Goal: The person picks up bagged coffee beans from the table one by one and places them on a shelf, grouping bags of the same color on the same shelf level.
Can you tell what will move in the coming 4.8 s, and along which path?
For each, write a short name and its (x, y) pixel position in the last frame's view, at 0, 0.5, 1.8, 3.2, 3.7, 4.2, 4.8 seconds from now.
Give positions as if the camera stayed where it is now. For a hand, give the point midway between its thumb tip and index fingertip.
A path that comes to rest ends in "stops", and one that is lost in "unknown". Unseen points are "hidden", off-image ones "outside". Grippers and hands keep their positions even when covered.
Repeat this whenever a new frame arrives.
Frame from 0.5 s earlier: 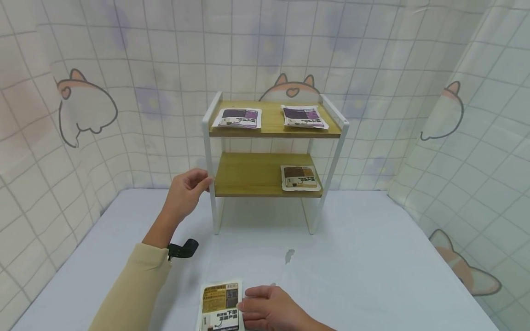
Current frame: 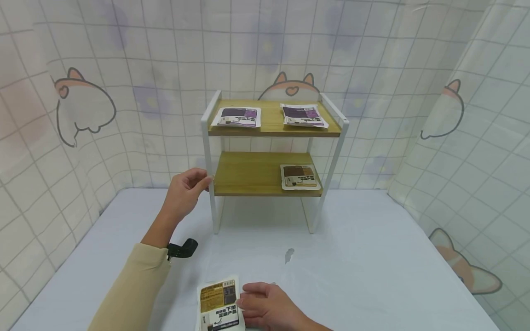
yellow and white coffee bean bag: (219, 307) (217, 305) (214, 300) (227, 279) (231, 274) (232, 271) (235, 264)
right hand: (241, 288) (239, 286) (230, 291) (242, 279) (246, 272) (247, 269) (252, 261)

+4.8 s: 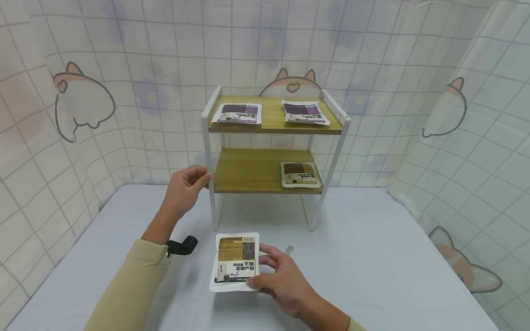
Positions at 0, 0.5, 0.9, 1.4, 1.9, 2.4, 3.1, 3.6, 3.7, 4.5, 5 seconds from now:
yellow and white coffee bean bag: (235, 261) (238, 249) (239, 236) (239, 221) (240, 208) (237, 200) (236, 191) (235, 188) stops
right hand: (251, 258) (253, 248) (254, 239) (254, 226) (255, 211) (251, 203) (248, 195) stops

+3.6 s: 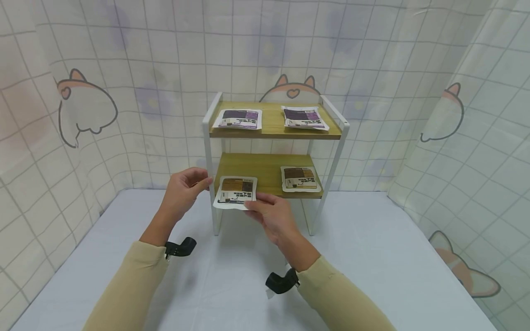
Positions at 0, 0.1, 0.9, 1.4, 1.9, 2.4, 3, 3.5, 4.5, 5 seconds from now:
yellow and white coffee bean bag: (236, 192) (236, 191) (237, 188) (237, 189) (237, 188) (236, 187) (236, 187) (236, 185) (237, 182) (238, 181)

